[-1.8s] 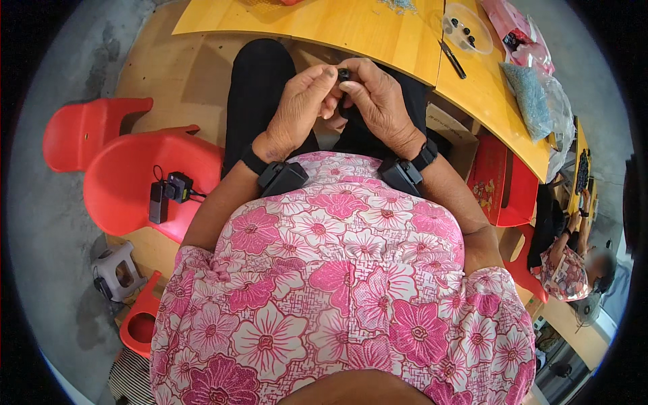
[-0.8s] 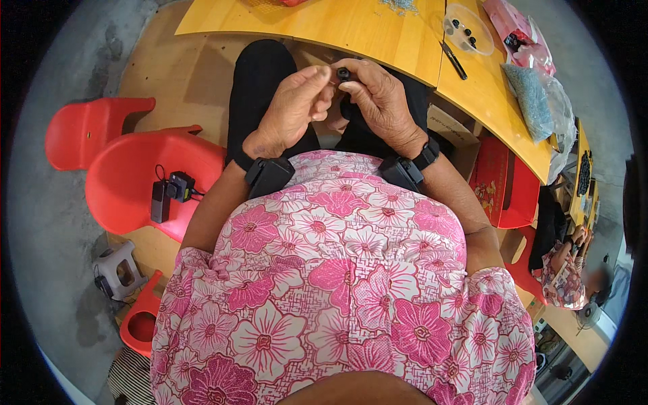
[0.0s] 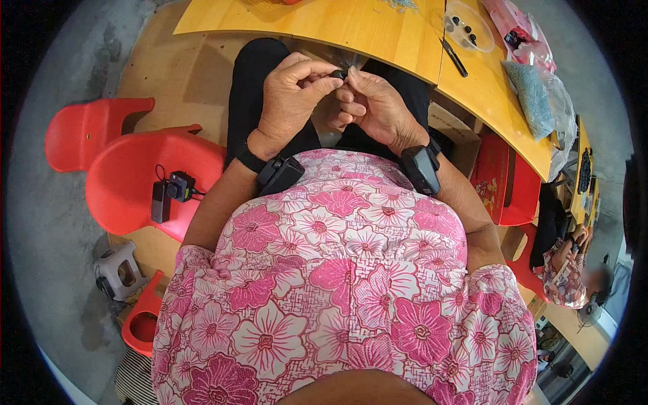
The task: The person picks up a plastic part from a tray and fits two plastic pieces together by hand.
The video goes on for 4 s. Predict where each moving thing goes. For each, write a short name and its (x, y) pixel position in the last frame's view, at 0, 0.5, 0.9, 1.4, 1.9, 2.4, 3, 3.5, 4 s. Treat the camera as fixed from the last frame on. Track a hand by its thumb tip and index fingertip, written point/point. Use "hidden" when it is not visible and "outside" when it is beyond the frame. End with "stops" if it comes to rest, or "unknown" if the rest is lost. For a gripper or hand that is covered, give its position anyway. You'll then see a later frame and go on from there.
right hand: (356, 68)/(338, 83) (351, 70)/(340, 70) (347, 72)/(343, 69) (350, 70)/(344, 65) (351, 72)/(344, 64) (352, 66)/(340, 63) (356, 63)/(336, 79) stops

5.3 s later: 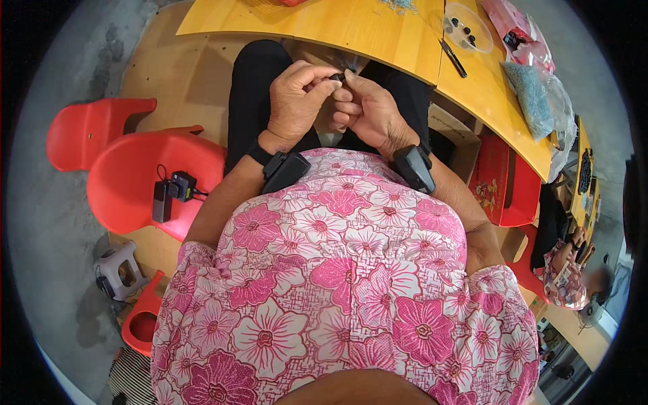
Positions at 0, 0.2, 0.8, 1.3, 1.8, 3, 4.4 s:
left hand: (333, 83)/(334, 73) (333, 84)/(336, 73) (334, 85)/(336, 75) (332, 85)/(334, 77) (332, 87)/(335, 76) (344, 93)/(345, 72) (331, 90)/(333, 78)
right hand: (350, 72)/(340, 84) (350, 74)/(340, 85) (346, 74)/(339, 90) (346, 73)/(338, 91) (350, 74)/(338, 89) (340, 89)/(332, 84) (352, 75)/(340, 92)

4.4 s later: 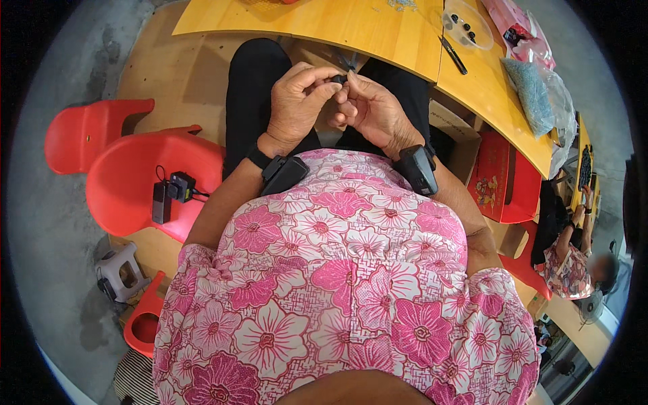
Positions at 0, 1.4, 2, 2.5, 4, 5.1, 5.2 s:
right hand: (355, 72)/(343, 90) (356, 71)/(347, 69) (353, 77)/(347, 75) (354, 80)/(350, 71) (355, 79)/(348, 74) stops

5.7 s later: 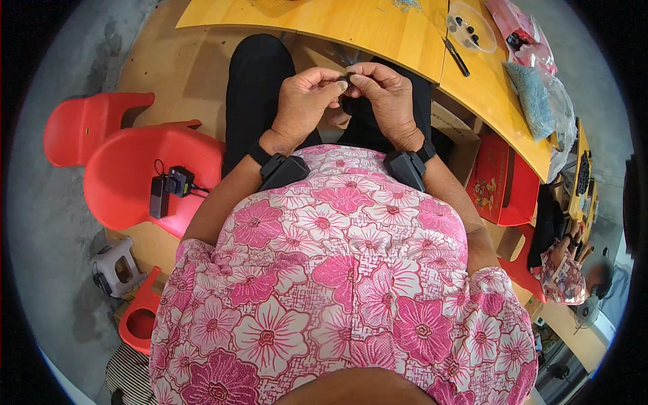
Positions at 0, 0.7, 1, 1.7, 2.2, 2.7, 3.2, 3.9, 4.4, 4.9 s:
left hand: (342, 85)/(344, 80) (340, 81)/(344, 77) (340, 83)/(345, 81) (340, 82)/(345, 85) (341, 81)/(346, 83) (342, 83)/(346, 82) (357, 95)/(354, 64) (344, 79)/(351, 79) (345, 85)/(347, 78) (344, 86)/(346, 74)
right hand: (354, 78)/(349, 71) (353, 86)/(347, 69) (345, 91)/(347, 69) (343, 91)/(348, 71) (348, 89)/(353, 70) (346, 91)/(349, 69) (350, 89)/(352, 70) (350, 87)/(356, 66) (356, 82)/(353, 70) (362, 76)/(347, 84)

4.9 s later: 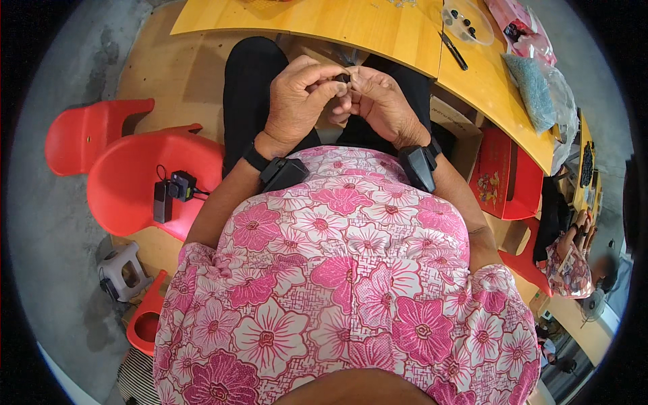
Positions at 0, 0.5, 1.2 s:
left hand: (339, 85)/(340, 74) (340, 84)/(343, 70) (357, 88)/(355, 70)
right hand: (357, 74)/(342, 83) (358, 72)/(340, 85) (346, 87)/(341, 73)

